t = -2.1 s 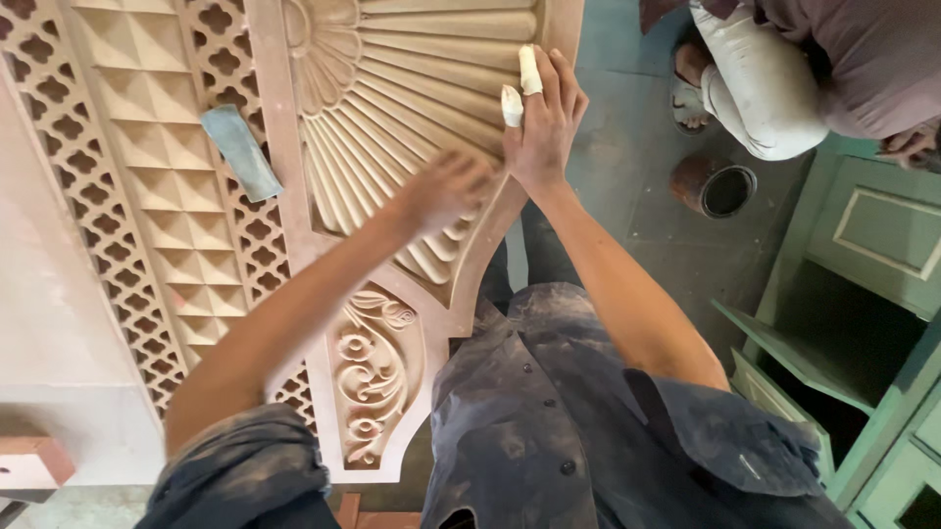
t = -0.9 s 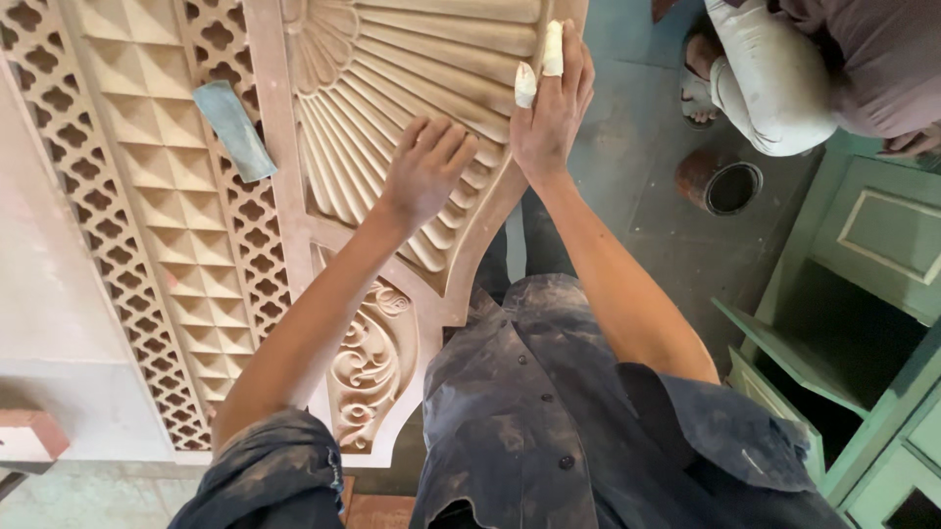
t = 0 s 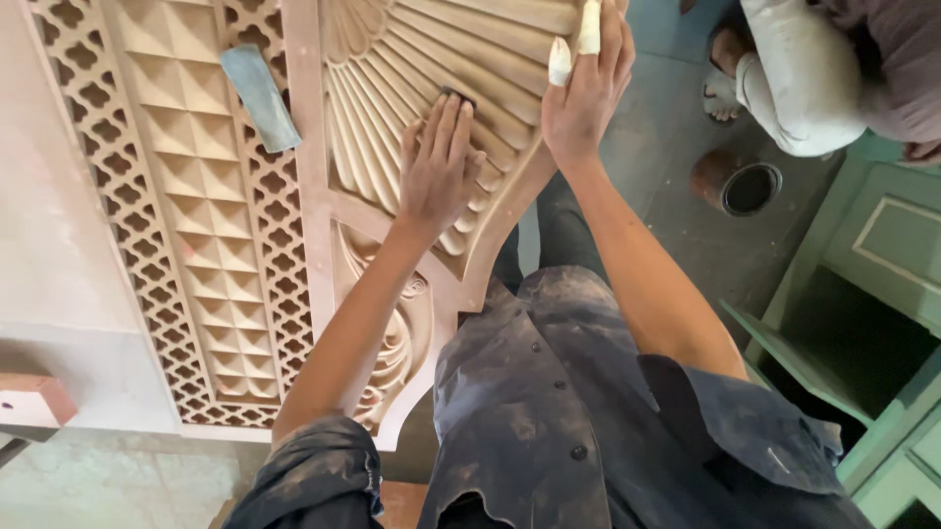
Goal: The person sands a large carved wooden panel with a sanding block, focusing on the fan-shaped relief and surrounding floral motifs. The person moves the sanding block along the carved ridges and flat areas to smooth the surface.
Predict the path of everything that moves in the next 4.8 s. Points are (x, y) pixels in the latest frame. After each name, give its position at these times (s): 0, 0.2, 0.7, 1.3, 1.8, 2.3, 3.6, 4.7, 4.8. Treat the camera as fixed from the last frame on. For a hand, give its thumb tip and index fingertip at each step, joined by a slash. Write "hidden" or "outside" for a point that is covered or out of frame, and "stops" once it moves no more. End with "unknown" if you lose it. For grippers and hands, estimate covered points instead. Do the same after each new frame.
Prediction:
small dark gray sandpaper piece: (456, 103) (428, 62) (511, 137) (464, 110) (409, 70) (492, 165) (379, 95) (446, 141) (383, 73)
left hand: (474, 159)/(461, 114) (463, 132)/(440, 80) (515, 183)/(510, 133) (487, 160)/(484, 115) (441, 132)/(432, 74) (497, 190)/(489, 140) (438, 166)/(430, 118) (473, 170)/(468, 117) (444, 137)/(421, 85)
right hand: (562, 53)/(592, 11) (561, 54)/(594, 14) (557, 58)/(580, 28) (555, 61)/(580, 32) (553, 64)/(572, 39) (554, 55)/(571, 46) (554, 56)/(588, 20) (532, 70)/(563, 24) (532, 68)/(562, 24)

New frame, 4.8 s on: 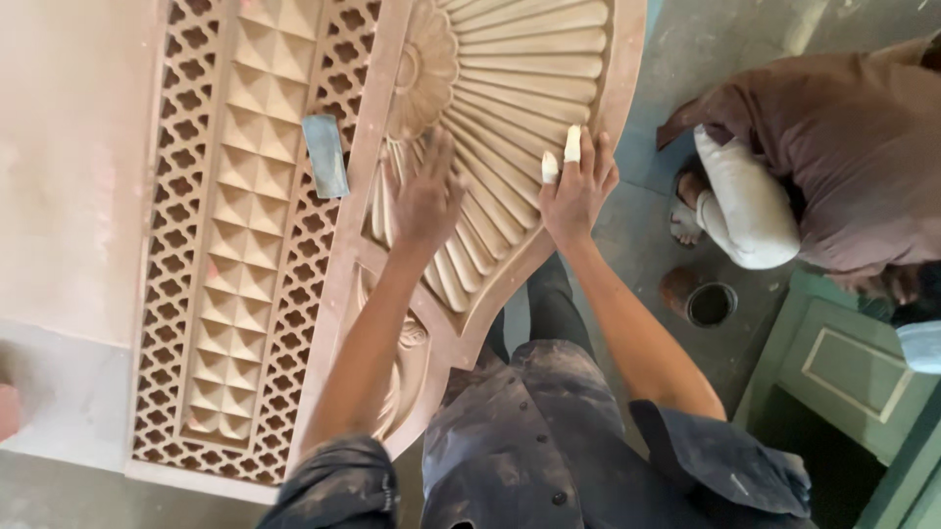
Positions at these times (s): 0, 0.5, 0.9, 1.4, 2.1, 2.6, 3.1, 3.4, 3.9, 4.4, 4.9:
small dark gray sandpaper piece: (434, 141) (498, 207) (505, 235) (506, 240) (485, 251) (443, 213) (458, 202) (455, 213) (438, 169) (420, 170) (432, 206)
left hand: (472, 197)/(461, 155) (520, 230)/(508, 196) (522, 271)/(518, 228) (529, 275)/(521, 234) (502, 279)/(489, 240) (496, 250)/(459, 216) (506, 253)/(472, 209) (491, 244)/(463, 201) (484, 197)/(454, 162) (474, 206)/(438, 175) (483, 231)/(445, 200)
right hand: (550, 157)/(577, 130) (550, 158)/(577, 131) (551, 155)/(577, 127) (550, 158)/(576, 132) (553, 163)/(576, 135) (552, 160)/(575, 134) (552, 168)/(565, 142) (554, 162)/(570, 147) (553, 155)/(575, 130) (549, 155)/(575, 127) (521, 189)/(519, 153)

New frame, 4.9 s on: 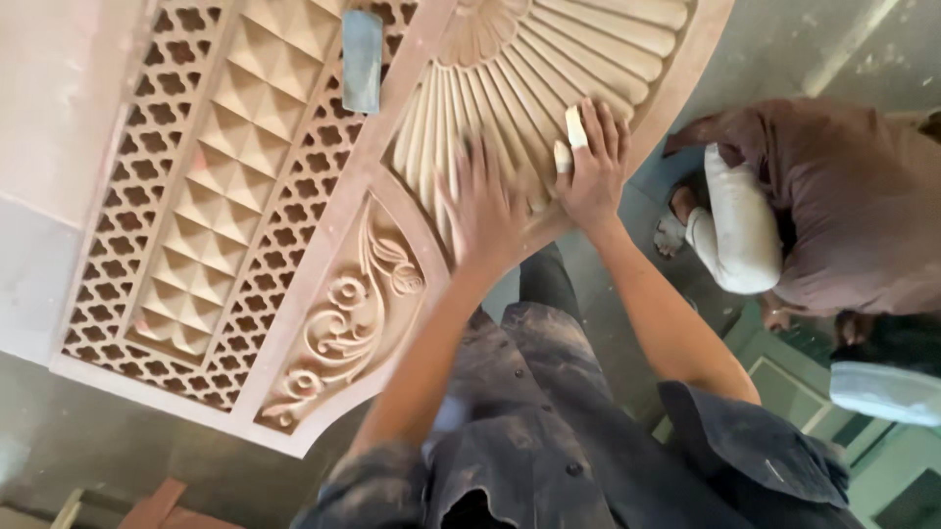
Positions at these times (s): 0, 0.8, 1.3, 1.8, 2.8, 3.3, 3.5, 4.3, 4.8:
small dark gray sandpaper piece: (470, 151) (492, 190) (511, 234) (492, 249) (474, 260) (480, 273) (470, 279) (462, 269) (451, 245)
left hand: (518, 191)/(486, 148) (541, 231)/(504, 195) (543, 275)/(499, 249) (512, 311)/(475, 298) (504, 309)/(475, 300) (494, 337)/(464, 341) (490, 342)/(461, 345) (492, 319)/(459, 334) (496, 321)/(461, 342)
right hand: (565, 156)/(574, 118) (562, 155)/(579, 110) (555, 249)/(526, 227) (537, 269)/(505, 251) (517, 283)/(474, 276) (509, 294)/(469, 297) (506, 291)/(471, 297) (500, 295)/(466, 294) (493, 262)/(476, 262)

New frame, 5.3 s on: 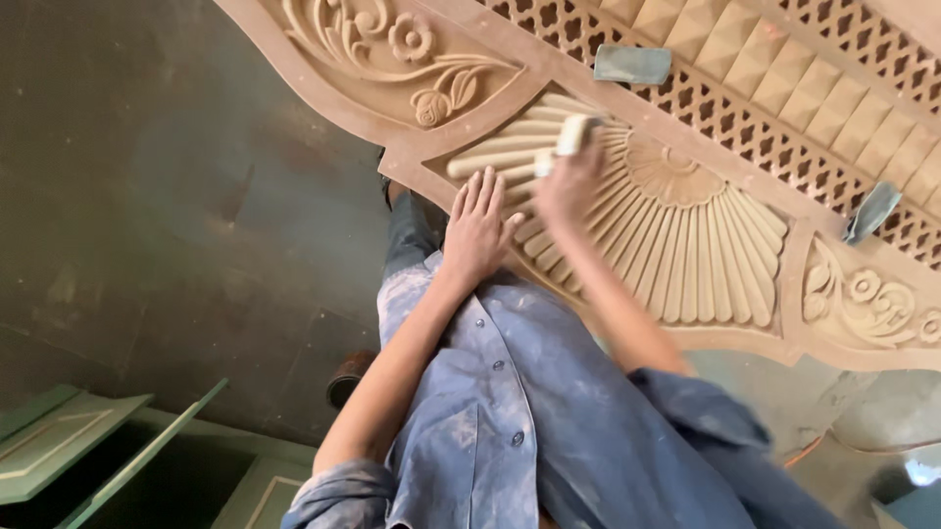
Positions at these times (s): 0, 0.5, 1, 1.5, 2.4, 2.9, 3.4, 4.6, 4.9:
small dark gray sandpaper piece: (590, 129) (568, 95) (560, 88) hidden hidden hidden hidden hidden hidden
left hand: (518, 211)/(498, 170) (510, 227)/(499, 175) (511, 229)/(498, 176) (513, 228)/(500, 175) (509, 236)/(503, 181) (404, 220)/(406, 211) (473, 226)/(480, 197) (484, 228)/(491, 202) (478, 228)/(482, 203)
right hand: (548, 146)/(574, 109) (515, 129)/(545, 82) (557, 120)/(562, 78) (559, 98)/(558, 78) (561, 119)/(555, 107) (440, 169)/(432, 147) (560, 287)/(558, 274) (544, 216)/(540, 219) (531, 221)/(520, 229)

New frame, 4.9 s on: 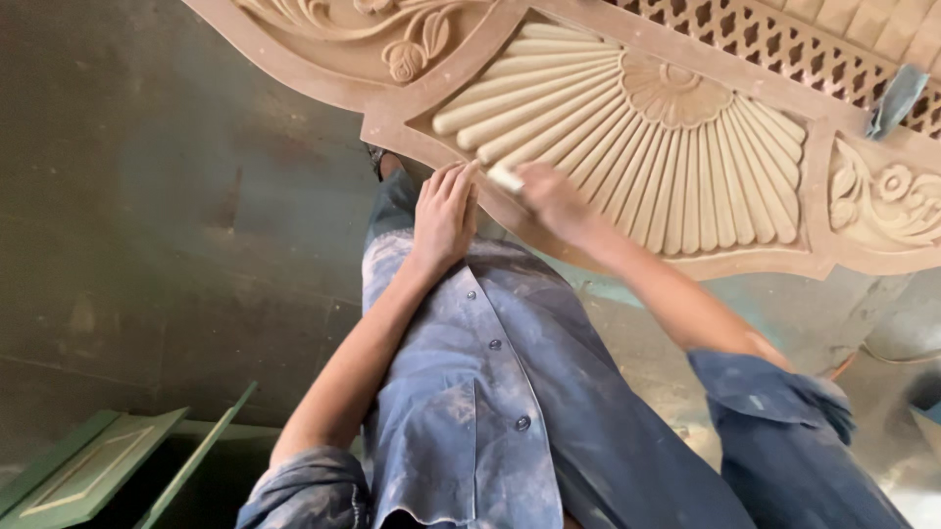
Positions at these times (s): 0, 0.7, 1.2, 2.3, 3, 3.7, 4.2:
left hand: (476, 186)/(475, 158) (475, 188)/(476, 164) (483, 192)/(487, 168) (473, 189)/(473, 169) (481, 177)/(483, 156) (447, 176)/(445, 157) (465, 170)/(465, 148)
right hand: (530, 173)/(520, 183) (594, 128)/(583, 115) (620, 123)/(609, 94) (555, 141)/(548, 136) (518, 142)/(514, 143) (655, 70)/(650, 48) (579, 106)/(571, 88)

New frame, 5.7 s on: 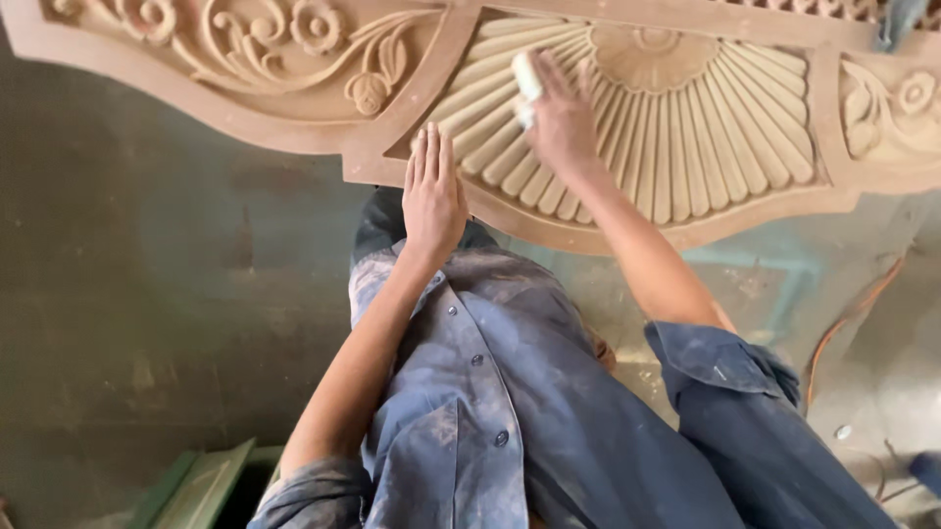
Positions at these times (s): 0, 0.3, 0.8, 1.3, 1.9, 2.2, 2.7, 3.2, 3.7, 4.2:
small dark gray sandpaper piece: hidden hidden hidden hidden (620, 33) (653, 43) (612, 31) (705, 68) (739, 53) (689, 77)
left hand: (451, 174)/(441, 136) (480, 154)/(476, 123) (548, 64)/(549, 32) (579, 67)/(581, 21) (563, 57)/(570, 13) (563, 57)/(570, 10) (559, 62)/(568, 8) (563, 62)/(569, 12) (567, 60)/(573, 13) (573, 55)/(578, 12)
right hand: (517, 117)/(518, 75) (512, 103)/(504, 81) (673, 102)/(683, 81) (658, 61)/(673, 26) (593, 83)/(614, 29) (603, 75)/(623, 31) (586, 80)/(605, 27) (630, 101)/(675, 47) (672, 82)/(730, 29) (636, 70)/(691, 35)

